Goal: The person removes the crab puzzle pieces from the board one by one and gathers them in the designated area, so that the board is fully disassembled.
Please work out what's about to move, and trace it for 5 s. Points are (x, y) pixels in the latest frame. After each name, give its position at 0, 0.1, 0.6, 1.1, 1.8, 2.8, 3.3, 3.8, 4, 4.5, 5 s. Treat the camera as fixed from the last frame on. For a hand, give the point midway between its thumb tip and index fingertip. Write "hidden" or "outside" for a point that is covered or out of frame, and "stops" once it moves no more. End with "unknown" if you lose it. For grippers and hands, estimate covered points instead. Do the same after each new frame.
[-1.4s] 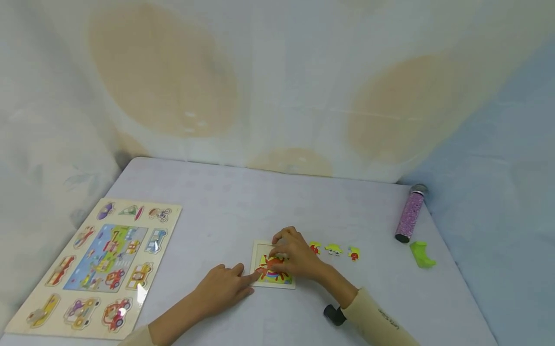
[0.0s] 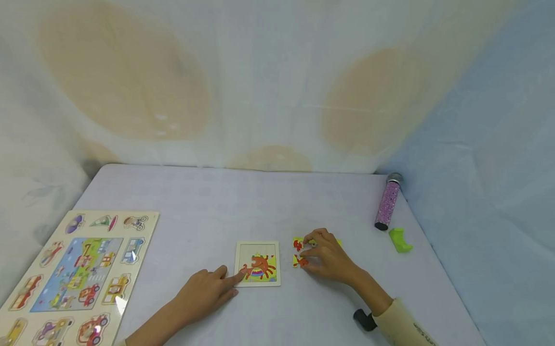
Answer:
left hand: (243, 283) (243, 283) (246, 283) (262, 285) (261, 284) (265, 284) (273, 280) stops
right hand: (302, 262) (302, 261) (267, 258) (258, 255) stops

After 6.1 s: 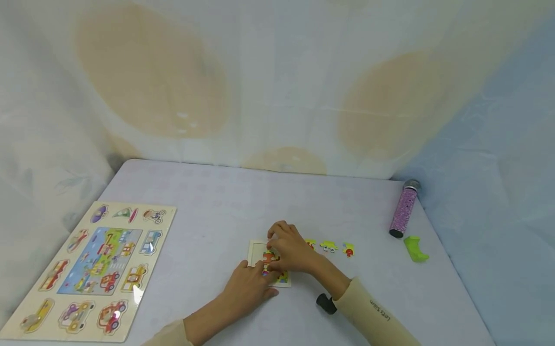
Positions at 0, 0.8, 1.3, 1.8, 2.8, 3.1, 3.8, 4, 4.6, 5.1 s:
orange crab body puzzle piece: (269, 258) (316, 262) (329, 264) stops
left hand: (279, 283) (264, 277) (261, 277) (275, 287) (282, 286) stops
right hand: (269, 260) (315, 263) (328, 264) (295, 257) (278, 262) (281, 259) (281, 258) (281, 258) (276, 256) (279, 261)

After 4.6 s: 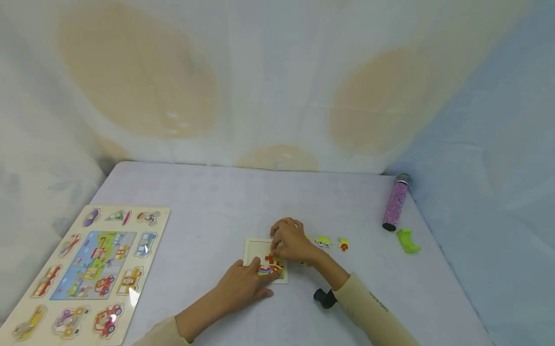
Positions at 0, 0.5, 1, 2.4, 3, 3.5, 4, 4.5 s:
yellow and orange crab puzzle piece: (273, 259) (274, 258) (277, 253) hidden (345, 262) stops
left hand: (279, 284) (278, 284) (278, 284) (272, 282) (266, 289) stops
right hand: (272, 254) (276, 258) (283, 255) (299, 256) (254, 268) stops

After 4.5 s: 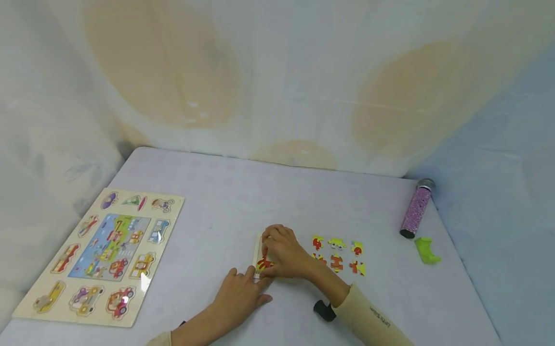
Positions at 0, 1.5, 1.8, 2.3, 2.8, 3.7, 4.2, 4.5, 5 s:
crab legs corner puzzle piece: (265, 264) (265, 264) (264, 264) (264, 256) (298, 255) (311, 272) (319, 282) stops
left hand: (273, 287) (270, 290) (268, 292) (272, 289) (274, 286) (277, 286) (287, 293) stops
right hand: (264, 267) (267, 269) (267, 269) (265, 260) (299, 259) (302, 271) (274, 265) stops

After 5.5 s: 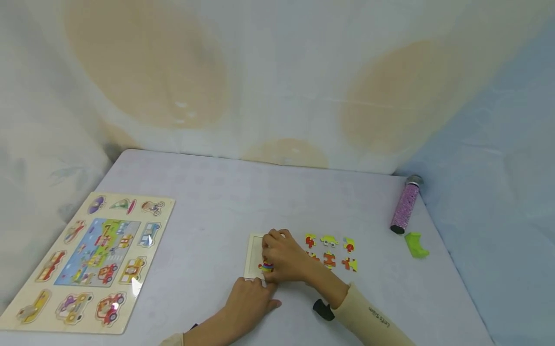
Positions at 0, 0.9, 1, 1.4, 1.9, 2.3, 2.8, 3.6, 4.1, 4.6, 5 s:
rainbow striped puzzle piece: (266, 267) (277, 258) (284, 258) (325, 276) (334, 284) stops
crab legs puzzle piece with blue corner: (281, 269) (281, 269) (281, 269) (281, 269) (281, 269) (281, 269) (281, 269) (281, 269) (280, 269) (283, 269) (327, 270)
left hand: (276, 298) (282, 290) (283, 290) (281, 289) (272, 286) (273, 289) (278, 293) (261, 270) (255, 258) stops
right hand: (268, 268) (278, 260) (285, 260) (323, 277) (334, 286) (318, 279) (289, 270) (282, 269) (283, 269) (285, 268) (326, 272)

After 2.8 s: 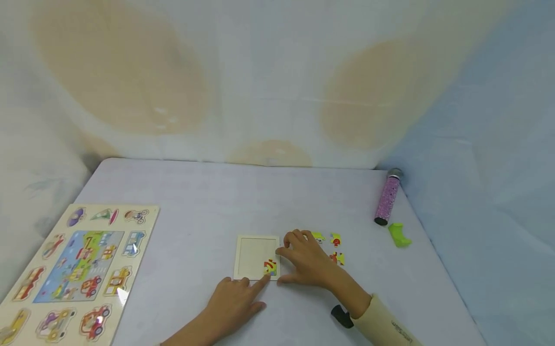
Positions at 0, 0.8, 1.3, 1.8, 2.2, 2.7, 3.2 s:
crab legs puzzle piece with blue corner: (271, 267) (270, 268) (270, 268) (272, 268) (316, 265) (346, 279) (346, 279)
left hand: (268, 292) (250, 270) (244, 259) stops
right hand: (278, 269) (272, 268) (272, 268) (275, 266) (314, 268) (347, 280) (345, 272)

